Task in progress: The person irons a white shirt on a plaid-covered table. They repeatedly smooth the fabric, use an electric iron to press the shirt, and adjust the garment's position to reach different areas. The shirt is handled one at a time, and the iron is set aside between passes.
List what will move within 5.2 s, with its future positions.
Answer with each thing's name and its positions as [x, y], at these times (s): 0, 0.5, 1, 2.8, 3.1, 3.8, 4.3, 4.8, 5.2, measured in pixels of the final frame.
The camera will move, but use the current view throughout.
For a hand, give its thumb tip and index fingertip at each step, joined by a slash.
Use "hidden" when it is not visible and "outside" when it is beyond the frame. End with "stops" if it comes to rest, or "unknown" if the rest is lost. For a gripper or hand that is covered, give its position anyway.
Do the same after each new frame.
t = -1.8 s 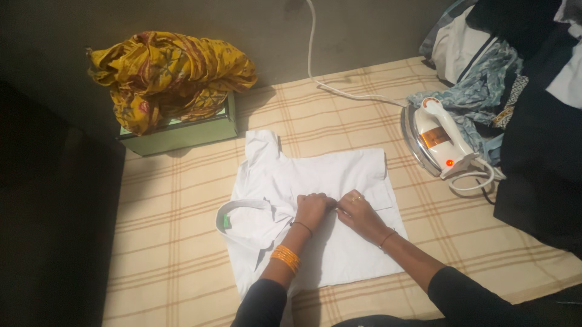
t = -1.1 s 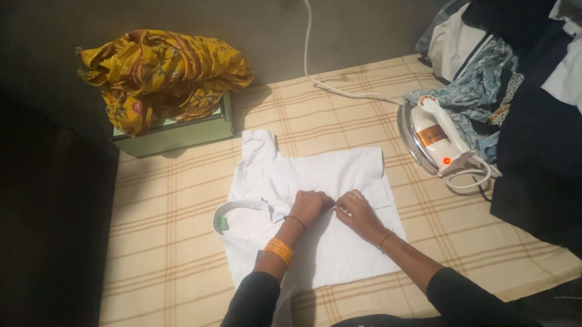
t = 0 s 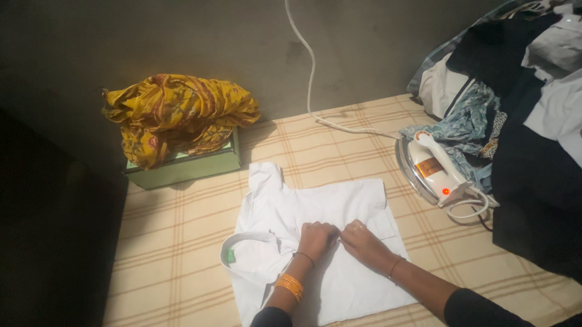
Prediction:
right hand: [344, 243]/[344, 239] [404, 148]/[418, 134] [412, 133]/[434, 139] outside [320, 141]/[300, 133] [382, 253]/[380, 237] [374, 236]/[372, 233] [372, 237]/[375, 236] [376, 240]/[378, 237]

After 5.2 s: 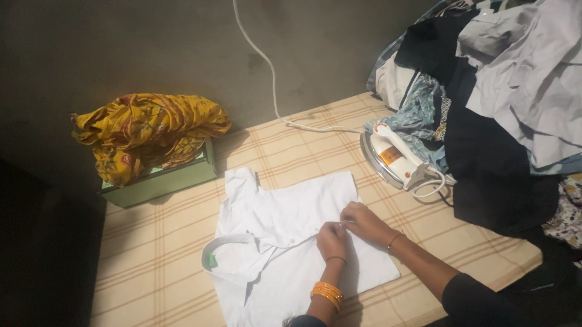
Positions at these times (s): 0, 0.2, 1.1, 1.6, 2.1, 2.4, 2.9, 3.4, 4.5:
left hand: [339, 227]/[337, 227] [339, 226]/[336, 226] [336, 225]/[333, 224] [334, 225]/[331, 226] [333, 224]/[329, 228] [334, 225]/[327, 230] [331, 227]/[320, 227] [337, 227]/[323, 227] [339, 227]/[327, 225]

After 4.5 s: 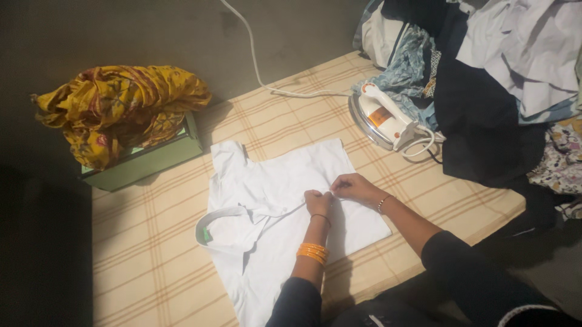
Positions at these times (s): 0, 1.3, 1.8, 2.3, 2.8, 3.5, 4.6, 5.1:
left hand: [329, 194]/[318, 194] [328, 202]/[318, 197] [295, 215]/[290, 210] [315, 209]/[315, 196] [335, 214]/[336, 204] [334, 229]/[338, 208] [350, 274]/[361, 256] [336, 279]/[339, 264]
right hand: [335, 193]/[333, 192] [339, 181]/[339, 183] [332, 153]/[341, 151] [344, 159]/[348, 152] [352, 191]/[359, 184] [353, 189]/[361, 185] [370, 213]/[377, 198] [348, 225]/[350, 203]

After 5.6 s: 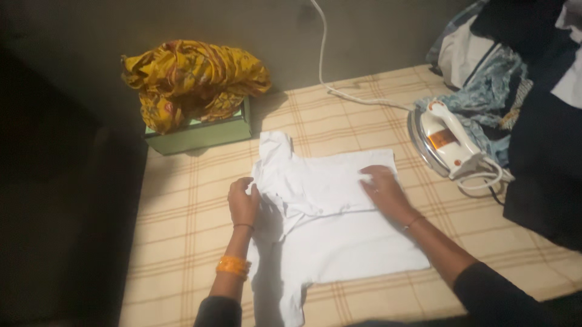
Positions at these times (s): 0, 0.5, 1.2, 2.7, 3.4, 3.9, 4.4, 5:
white short-sleeved shirt: [321, 215] [319, 218] [324, 215] [327, 215] [334, 219] [323, 202] [320, 179] [320, 179]
left hand: [255, 187]/[251, 181] [254, 162]/[252, 165] [258, 164]/[250, 161] [283, 133]/[285, 124] [276, 137]/[275, 132] [272, 114]/[273, 112] [313, 138]/[316, 130] [313, 200]/[311, 182]
right hand: [361, 184]/[362, 174] [271, 137]/[273, 125] [267, 138]/[273, 139] [364, 153]/[364, 143] [376, 153]/[380, 149] [379, 137]/[381, 136] [353, 149]/[350, 138] [362, 196]/[367, 177]

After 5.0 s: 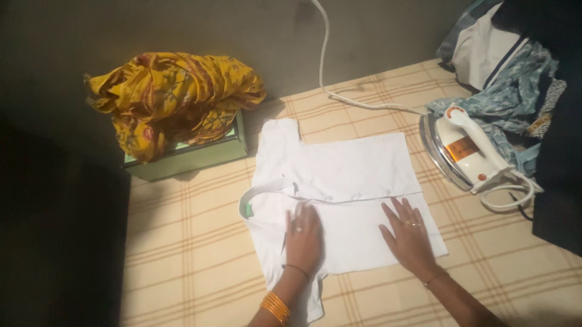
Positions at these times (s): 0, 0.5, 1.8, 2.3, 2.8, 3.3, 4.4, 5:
white short-sleeved shirt: [327, 200] [327, 200] [331, 213] [328, 217] [327, 230] [321, 227] [334, 219] [334, 219]
white and orange electric iron: [464, 149] [464, 149] [464, 149] [464, 149] [464, 149] [464, 149] [453, 151] [438, 214]
left hand: [322, 234]/[318, 212] [288, 277]/[288, 255] [276, 326]/[266, 316] outside [278, 326]/[276, 320] [309, 287]/[307, 272] [314, 315]/[302, 289] outside/[289, 308]
right hand: [379, 227]/[384, 205] [402, 242]/[409, 217] outside [290, 311]/[283, 300] outside outside [457, 137]/[474, 121] [433, 212]/[438, 198]

